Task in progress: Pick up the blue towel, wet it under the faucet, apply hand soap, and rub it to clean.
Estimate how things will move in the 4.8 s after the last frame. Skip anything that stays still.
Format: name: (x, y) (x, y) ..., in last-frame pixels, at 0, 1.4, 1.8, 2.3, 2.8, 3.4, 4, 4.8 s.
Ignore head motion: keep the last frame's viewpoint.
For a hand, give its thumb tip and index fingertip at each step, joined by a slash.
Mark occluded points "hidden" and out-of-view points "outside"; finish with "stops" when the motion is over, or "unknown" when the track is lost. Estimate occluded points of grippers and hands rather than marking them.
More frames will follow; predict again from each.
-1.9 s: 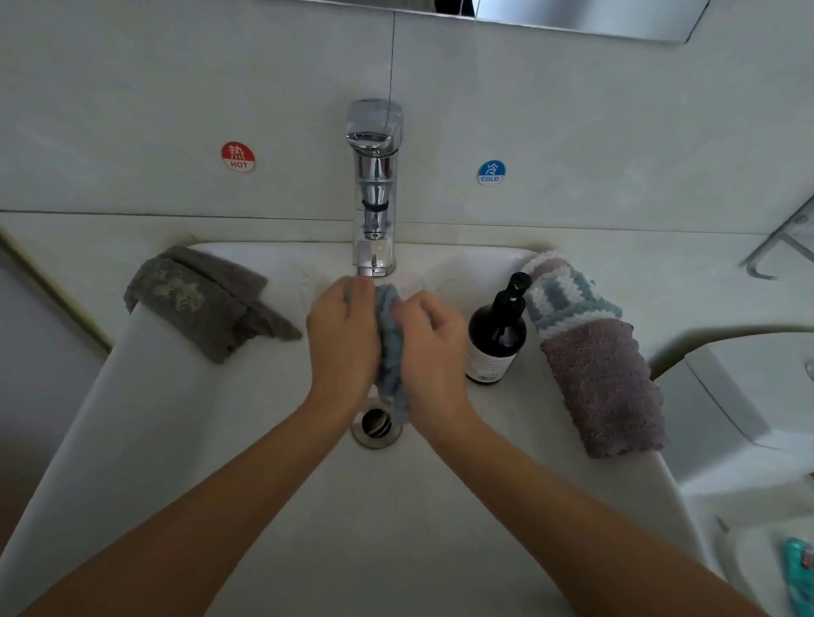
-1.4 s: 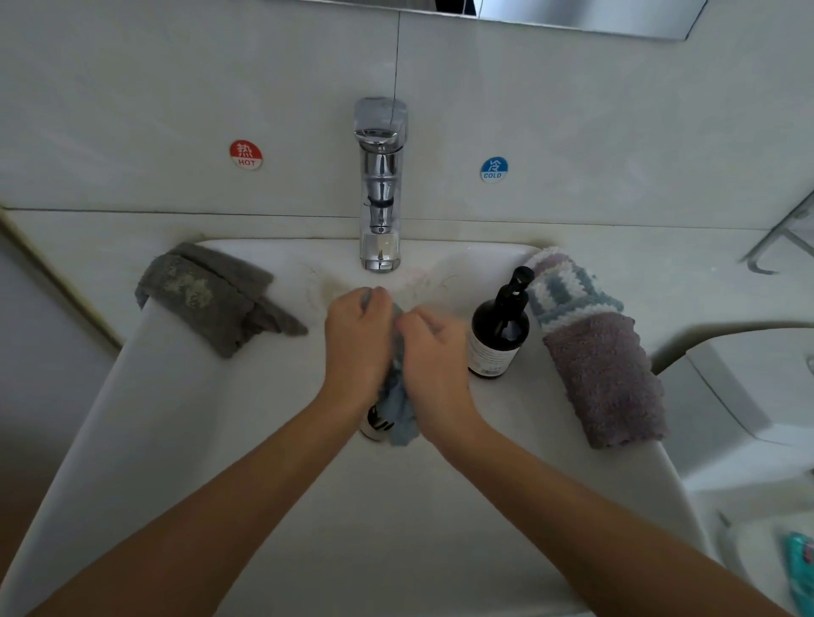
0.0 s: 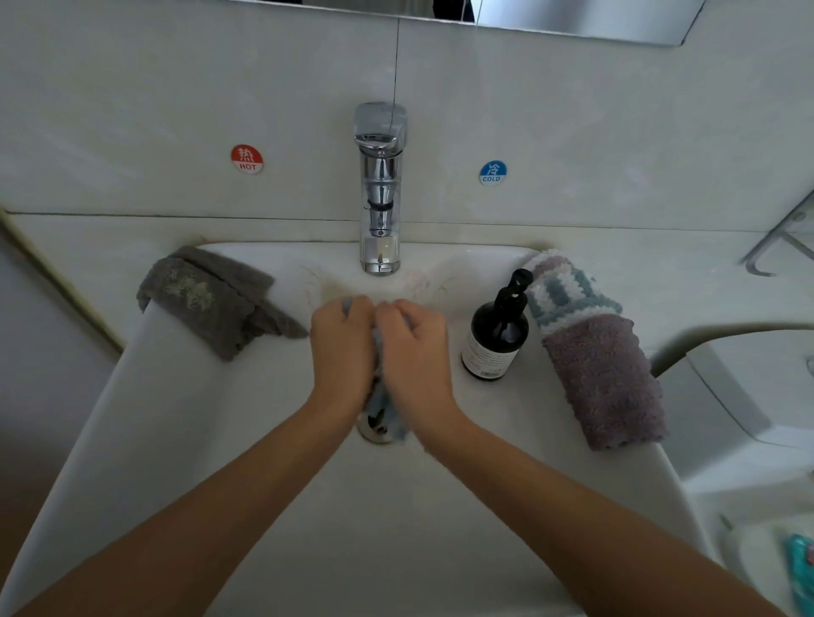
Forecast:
small blue towel: (379, 366) (396, 362) (401, 362) (384, 373) (391, 345) (382, 326) (379, 357) (372, 340)
left hand: (362, 306)/(362, 325) (373, 310)/(381, 343) (378, 305)/(386, 344) (363, 304)/(370, 337) (371, 289)/(381, 332) (361, 307)/(337, 311) (337, 330)/(358, 342) (348, 341)/(343, 338)
right hand: (380, 309)/(392, 341) (387, 293)/(400, 320) (388, 301)/(402, 326) (378, 311)/(387, 340) (391, 293)/(396, 325) (386, 313)/(412, 312) (399, 348)/(412, 334) (386, 354)/(417, 357)

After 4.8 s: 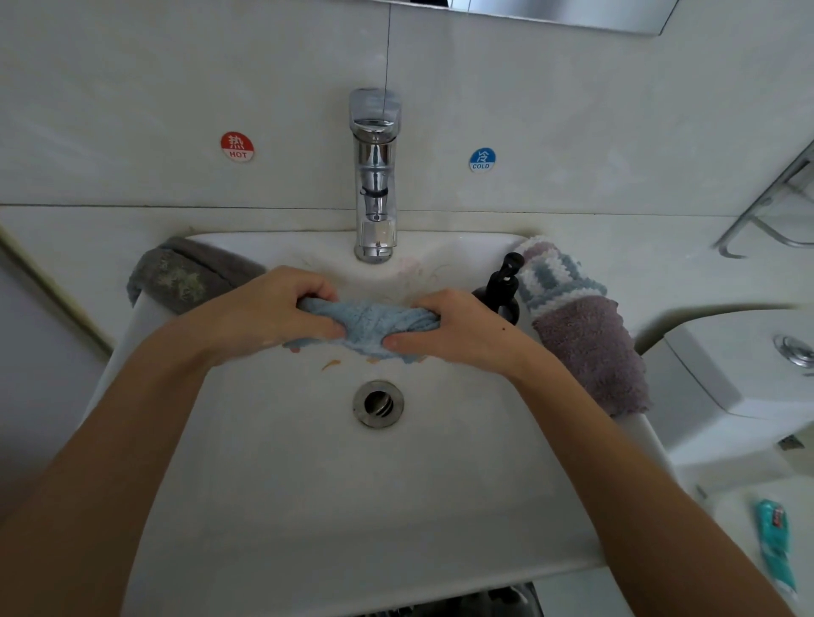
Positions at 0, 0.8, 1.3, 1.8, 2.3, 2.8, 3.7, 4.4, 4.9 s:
small blue towel: (369, 326) (403, 313) (398, 319) (410, 323) (400, 317) (381, 325) (406, 312) (385, 320) (388, 308)
left hand: (346, 327)/(341, 324) (389, 273)/(387, 317) (375, 278)/(384, 309) (387, 295)/(398, 325) (385, 287)/(395, 323) (363, 275)/(376, 310) (387, 278)/(397, 311) (372, 272)/(374, 301) (379, 257)/(368, 298)
right hand: (383, 339)/(413, 341) (402, 270)/(409, 315) (401, 291)/(398, 309) (406, 289)/(397, 303) (399, 279)/(395, 308) (392, 298)/(391, 329) (403, 286)/(405, 321) (395, 303)/(403, 327) (391, 279)/(404, 304)

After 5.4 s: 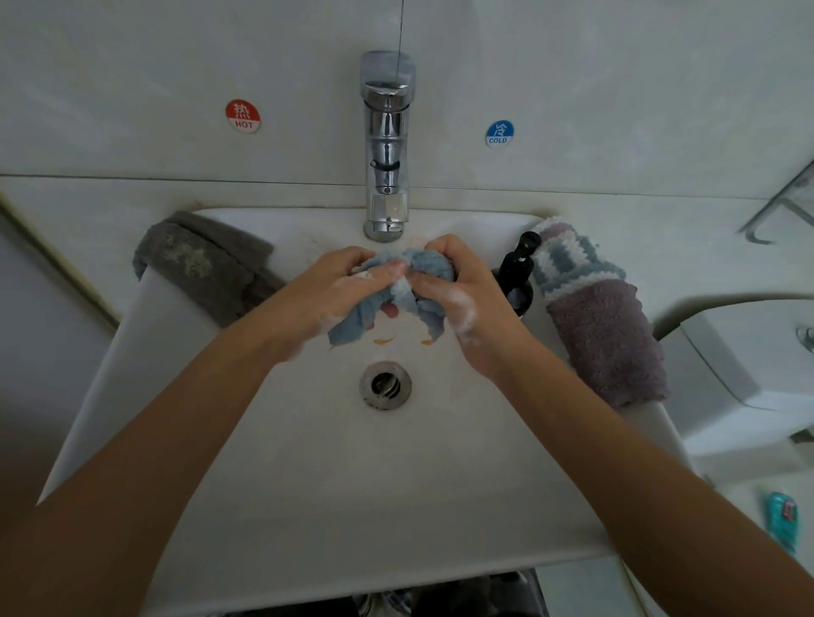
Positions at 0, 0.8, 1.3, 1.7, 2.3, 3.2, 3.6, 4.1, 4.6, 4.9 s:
small blue towel: (393, 286) (387, 289) (395, 285) (400, 287) (421, 309) (437, 307) (412, 310) (418, 313) (420, 315) (427, 310)
left hand: (409, 262)/(401, 281) (368, 286)/(374, 257) (378, 256)/(365, 283) (362, 242)/(367, 254) (405, 254)/(407, 287) (414, 291)/(431, 294) (395, 253)/(405, 281) (403, 268)/(412, 294) (417, 263)/(430, 287) (406, 258)/(425, 288)
right hand: (406, 276)/(422, 273) (397, 272)/(395, 286) (419, 254)/(428, 259) (424, 234)/(419, 271) (418, 245)/(408, 283) (418, 244)/(394, 256) (405, 253)/(399, 285) (419, 255)/(400, 295) (419, 254)/(406, 287) (415, 254)/(403, 280)

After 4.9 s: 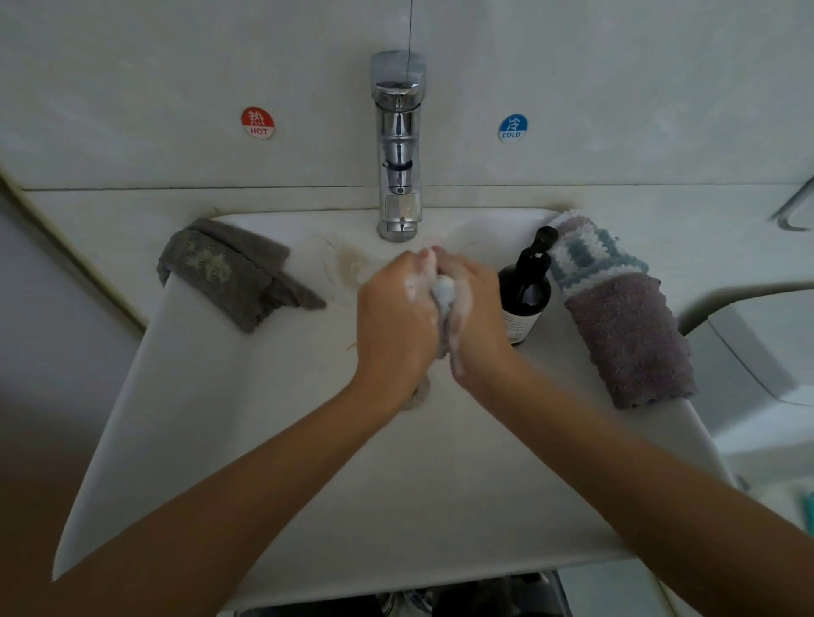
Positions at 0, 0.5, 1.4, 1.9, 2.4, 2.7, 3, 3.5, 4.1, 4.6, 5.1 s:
small blue towel: (443, 309) (426, 319) (428, 326) (420, 326) (436, 319) (441, 309) (439, 314) (420, 327) (419, 329) (436, 309) (410, 327)
left hand: (421, 258)/(440, 288) (404, 257)/(417, 290) (412, 275)/(419, 308) (400, 279)/(419, 299) (409, 276)/(427, 302) (416, 279)/(434, 304) (413, 291)/(437, 295) (402, 265)/(415, 289) (405, 268)/(416, 296) (412, 287)/(432, 310) (392, 260)/(404, 293)
right hand: (429, 254)/(418, 280) (417, 264)/(394, 282) (420, 272)/(402, 301) (415, 269)/(394, 299) (422, 255)/(400, 279) (428, 253)/(413, 274) (414, 256)/(409, 277) (418, 263)/(400, 293) (421, 263)/(402, 301) (421, 252)/(424, 285) (406, 267)/(406, 307)

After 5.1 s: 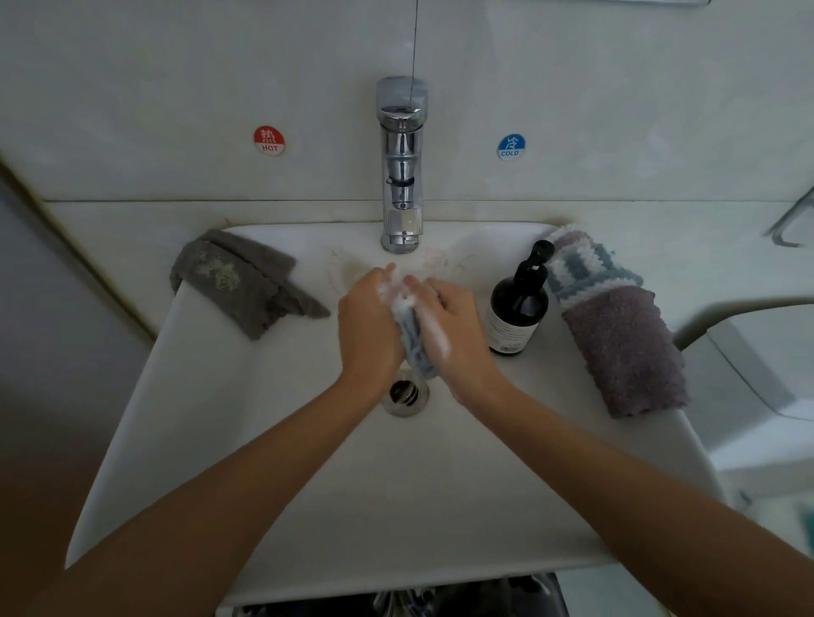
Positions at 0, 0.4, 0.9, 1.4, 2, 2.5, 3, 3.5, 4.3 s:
small blue towel: (411, 335) (411, 332) (413, 302) (395, 292) (406, 307) (410, 309) (416, 295) (427, 315) (422, 318)
left hand: (394, 270)/(406, 302) (399, 276)/(397, 307) (399, 275)/(385, 292) (372, 265)/(378, 277) (382, 340)/(382, 330) (382, 307)/(387, 309) (394, 254)/(398, 297) (406, 292)/(418, 329) (399, 276)/(410, 303)
right hand: (408, 277)/(407, 315) (407, 274)/(401, 313) (441, 258)/(453, 274) (434, 268)/(442, 266) (395, 294)/(411, 269) (403, 323)/(411, 326) (423, 249)/(408, 281) (421, 288)/(407, 301) (426, 281)/(412, 313)

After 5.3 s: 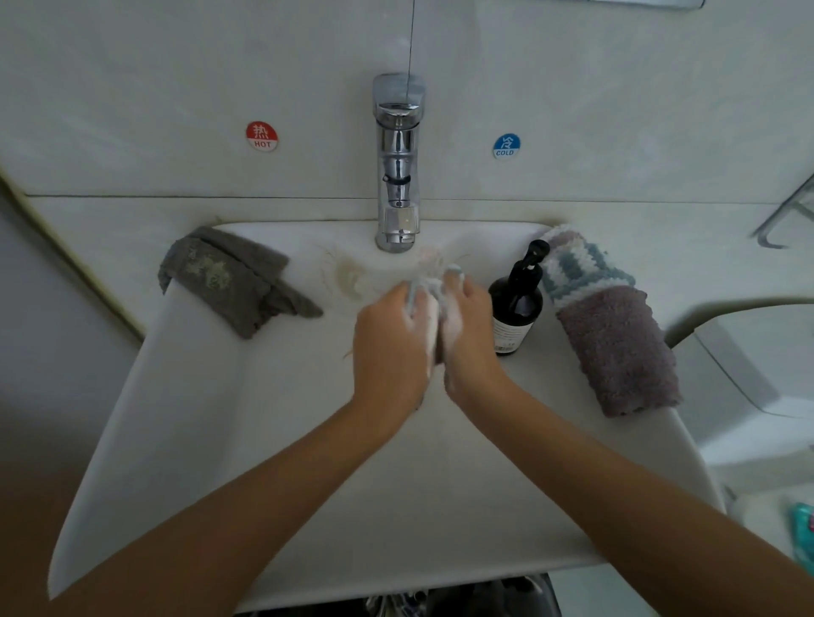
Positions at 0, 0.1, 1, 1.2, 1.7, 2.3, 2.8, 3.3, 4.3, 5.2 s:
small blue towel: (435, 309) (409, 326) (424, 309) (399, 325) (414, 288) (413, 311) (410, 311) (408, 311) (389, 296) (413, 313)
left hand: (413, 283)/(427, 319) (378, 273)/(391, 305) (407, 289)/(422, 324) (372, 265)/(383, 300) (438, 287)/(407, 271) (416, 299)/(400, 278) (413, 299)/(398, 281) (417, 299)/(397, 283) (386, 284)/(391, 256) (382, 267)/(399, 279)
right hand: (437, 271)/(421, 307) (417, 296)/(406, 329) (415, 273)/(414, 293) (402, 297)/(386, 320) (448, 248)/(407, 275) (391, 114)/(405, 48) (396, 87)/(381, 78) (396, 41)/(383, 85) (399, 270)/(379, 288) (425, 268)/(407, 292)

